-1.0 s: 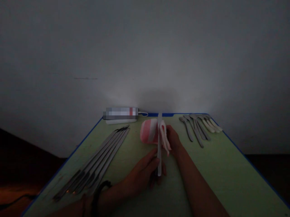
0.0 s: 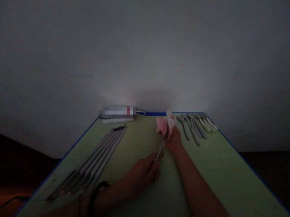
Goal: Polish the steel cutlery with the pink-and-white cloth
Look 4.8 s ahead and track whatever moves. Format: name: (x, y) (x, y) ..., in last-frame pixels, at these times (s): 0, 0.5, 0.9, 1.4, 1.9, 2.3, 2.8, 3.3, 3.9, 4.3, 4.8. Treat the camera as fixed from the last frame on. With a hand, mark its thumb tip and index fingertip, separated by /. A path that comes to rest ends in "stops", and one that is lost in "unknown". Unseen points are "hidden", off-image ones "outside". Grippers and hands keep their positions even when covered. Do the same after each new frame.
pink-and-white striped cloth: (166, 125) (154, 128) (160, 127) (155, 128) (156, 128) (154, 127) (156, 129) (155, 127) (170, 125) (177, 128) (148, 140)
steel table knife: (164, 143) (157, 145) (160, 144) (158, 145) (159, 145) (157, 144) (159, 145) (160, 144) (166, 143) (168, 145) (154, 144)
left hand: (161, 162)/(164, 164) (158, 156)/(160, 160) (159, 158)/(160, 165) (159, 157)/(160, 161) (158, 156)/(159, 161) (158, 156)/(161, 154) (161, 161)/(163, 160) (160, 160)/(163, 156) (162, 166)/(166, 167) (161, 165)/(165, 165) (156, 154)/(156, 167)
right hand: (162, 122)/(156, 125) (160, 125)/(158, 125) (164, 122)/(160, 123) (161, 124)/(159, 123) (162, 123)/(160, 123) (165, 122)/(161, 123) (162, 123)/(159, 124) (163, 122)/(159, 121) (174, 119)/(169, 118) (181, 121)/(175, 124) (154, 130)/(149, 129)

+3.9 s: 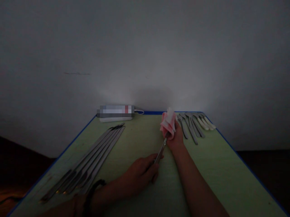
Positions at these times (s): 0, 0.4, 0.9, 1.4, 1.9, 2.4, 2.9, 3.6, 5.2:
pink-and-white striped cloth: (169, 124) (176, 127) (146, 139) (158, 127) (152, 131) (148, 135) (160, 126) hidden (165, 123)
steel table knife: (165, 142) (167, 143) (153, 143) (161, 144) (157, 146) (154, 137) (163, 145) (159, 140) (164, 141)
left hand: (160, 165)/(165, 166) (159, 164)/(164, 164) (154, 152)/(154, 166) (164, 178)/(167, 169) (156, 154)/(156, 167) (155, 151)/(156, 161) (160, 185)/(150, 195) (157, 162)/(162, 164) (160, 168)/(164, 174)
right hand: (173, 118)/(168, 117) (180, 120)/(173, 123) (153, 129)/(148, 128) (167, 119)/(161, 121) (156, 125)/(155, 131) (150, 130)/(149, 134) (168, 119)/(161, 121) unknown

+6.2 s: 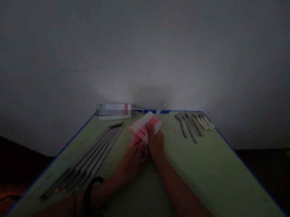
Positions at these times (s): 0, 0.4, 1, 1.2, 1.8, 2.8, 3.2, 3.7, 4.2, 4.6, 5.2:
pink-and-white striped cloth: (144, 128) (150, 129) (157, 126) (167, 125) hidden (145, 134) stops
steel table knife: (151, 128) (152, 143) (157, 144) (163, 144) (162, 135) (153, 138) (161, 132) (167, 131) (166, 131) (166, 131) (165, 134)
left hand: (146, 143)/(146, 155) (154, 154)/(148, 168) (157, 160)/(153, 175) (159, 168)/(154, 185) (156, 161)/(152, 181) (153, 151)/(155, 161) (157, 154)/(158, 161) (157, 158)/(160, 157) (157, 158)/(160, 160) stops
right hand: (150, 125)/(147, 134) (156, 123)/(152, 131) (164, 122)/(160, 128) (174, 120)/(169, 124) unknown

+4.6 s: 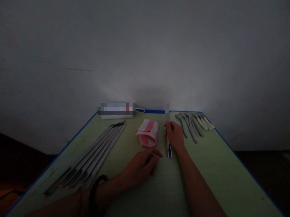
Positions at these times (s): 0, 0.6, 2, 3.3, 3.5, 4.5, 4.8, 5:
steel table knife: (168, 131) (166, 133) (175, 125) (175, 125) (178, 129) stops
steel table knife: (109, 150) (109, 150) (109, 150) (109, 150) (109, 150) (111, 148) (114, 145) (126, 141)
left hand: (159, 157)/(162, 159) (159, 157)/(162, 159) (160, 159)/(162, 160) (157, 163)/(161, 162) (131, 143)/(132, 142) (114, 146)/(114, 143) (127, 148)/(124, 150) (132, 147)/(137, 140)
right hand: (167, 121)/(164, 127) (164, 129)/(164, 123) (175, 130)/(173, 127) (170, 124)/(167, 118) (150, 134)/(151, 124) (150, 135)/(150, 127) (150, 135)/(150, 127) (155, 130)/(155, 125)

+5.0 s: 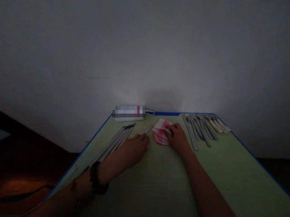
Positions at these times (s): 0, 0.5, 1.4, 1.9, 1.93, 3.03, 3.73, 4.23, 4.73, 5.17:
pink-and-white striped cloth: (162, 131) (167, 126) (172, 123) (174, 123) (175, 122) hidden (172, 127) (171, 124) (172, 126) (169, 127)
steel table knife: (138, 142) (150, 137) (154, 135) (158, 134) (159, 134) (161, 136) (171, 142) (170, 140) (172, 144) (173, 144)
left hand: (144, 148)/(148, 141) (135, 147)/(136, 148) (155, 139)/(157, 143) (159, 145)/(162, 140) (159, 144)/(162, 140) (162, 150)/(164, 150) (166, 159)/(170, 161) (165, 160)/(171, 159) (167, 165)/(172, 167) (170, 166)/(175, 165)
right hand: (166, 132)/(165, 126) (168, 130)/(169, 126) (175, 128)/(173, 124) (181, 127)/(180, 125) (180, 127)/(179, 126) unknown

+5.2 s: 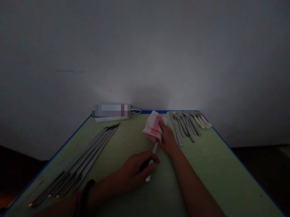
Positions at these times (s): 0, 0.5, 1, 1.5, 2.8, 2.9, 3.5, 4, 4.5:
pink-and-white striped cloth: (154, 126) (151, 127) (154, 125) (150, 128) (150, 128) (149, 128) (162, 123) stops
steel table knife: (157, 144) (155, 144) (153, 140) (154, 139) (153, 144) (153, 144) (160, 143) stops
left hand: (155, 166)/(159, 164) (156, 174)/(158, 156) (154, 153)/(154, 155) (152, 152)/(148, 161) (153, 157)/(150, 164) (153, 157)/(150, 164) (151, 174)/(147, 180) stops
right hand: (160, 120)/(157, 124) (157, 122)/(154, 129) (162, 120)/(154, 124) (154, 123)/(152, 124) (158, 122)/(153, 124) (157, 123)/(152, 125) (170, 119)/(163, 118) (169, 119)/(162, 119) (167, 118)/(161, 119)

